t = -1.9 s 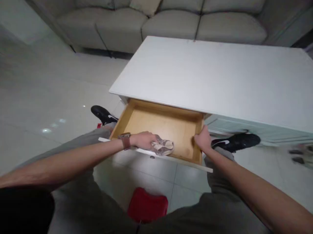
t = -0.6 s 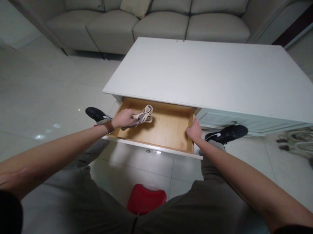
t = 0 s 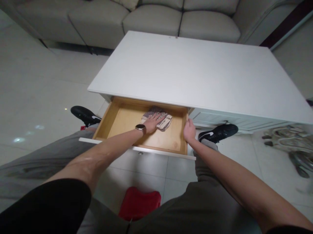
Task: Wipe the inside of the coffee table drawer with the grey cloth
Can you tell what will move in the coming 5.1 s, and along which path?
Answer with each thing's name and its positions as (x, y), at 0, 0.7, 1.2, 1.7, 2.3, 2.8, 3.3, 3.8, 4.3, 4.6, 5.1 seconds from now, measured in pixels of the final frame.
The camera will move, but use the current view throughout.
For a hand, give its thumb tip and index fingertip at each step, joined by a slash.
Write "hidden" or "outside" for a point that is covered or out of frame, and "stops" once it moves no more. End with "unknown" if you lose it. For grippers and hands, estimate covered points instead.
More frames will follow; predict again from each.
grey patterned cloth: (159, 119) (178, 129) (175, 139) (154, 143) (103, 137) (95, 140) (167, 149) (160, 141) (111, 131) (115, 125) (116, 112)
white-fronted wooden drawer: (143, 127) (143, 128) (143, 127) (146, 128) (149, 129) (149, 128) (148, 126) (148, 122) (149, 125) (148, 124) (148, 119)
left hand: (157, 127)/(163, 117) (176, 133)/(185, 128) (168, 141)/(183, 143) (142, 147)/(157, 149) (93, 151)/(104, 133) (92, 153)/(99, 137) (166, 160)/(174, 152) (156, 151)/(165, 148) (112, 140)/(116, 132) (114, 134)/(119, 123) (109, 121)/(112, 108)
right hand: (188, 121)/(185, 119) (190, 123)/(185, 122) (190, 121)/(185, 121) (188, 121)/(185, 120) (188, 121)/(186, 121) (187, 121)/(185, 121) (187, 121)/(186, 120) (184, 119)/(185, 117) (172, 126)/(173, 120) (171, 142)/(169, 138) (171, 127)/(174, 124)

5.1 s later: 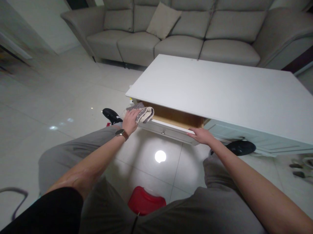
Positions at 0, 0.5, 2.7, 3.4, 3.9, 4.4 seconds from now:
grey patterned cloth: (142, 114) (131, 118) (168, 141) (152, 137) (143, 132) (133, 126)
left hand: (136, 120)/(140, 110) (136, 120)/(130, 113) (171, 140)/(169, 138) (154, 137)/(152, 134) unknown

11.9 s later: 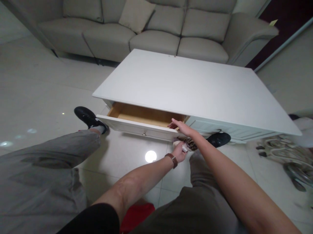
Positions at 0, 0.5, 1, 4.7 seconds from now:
grey patterned cloth: (186, 145) (184, 145) (110, 136) hidden
left hand: (186, 141)/(186, 140) (181, 143)/(179, 143) (115, 134)/(111, 132) unknown
right hand: (171, 118)/(167, 128) (171, 120)/(167, 129) (171, 120)/(167, 129) (168, 129)/(169, 131)

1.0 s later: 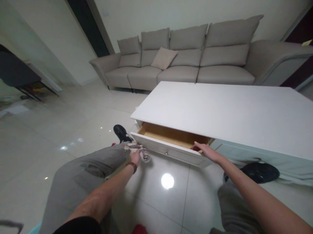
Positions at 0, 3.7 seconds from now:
right hand: (194, 141)/(191, 150) (191, 150)/(192, 153)

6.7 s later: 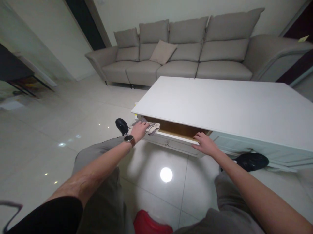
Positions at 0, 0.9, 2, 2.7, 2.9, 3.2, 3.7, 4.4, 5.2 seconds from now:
grey patterned cloth: (147, 127) (140, 128) (150, 138) (166, 149) (170, 162) (160, 174) (162, 149) (184, 106) (181, 105)
white-fronted wooden drawer: (170, 137) (170, 133) (166, 129) stops
left hand: (144, 130)/(150, 126) (139, 130)/(143, 126) (149, 137)/(155, 134) (156, 141)/(149, 126) unknown
right hand: (192, 145)/(193, 140) (194, 132)/(199, 120) (178, 127)/(177, 128) (180, 155)/(194, 116) (187, 150)/(197, 116) (183, 170)/(173, 129) (184, 150)/(182, 139) (188, 113)/(195, 110) (168, 146)/(165, 139)

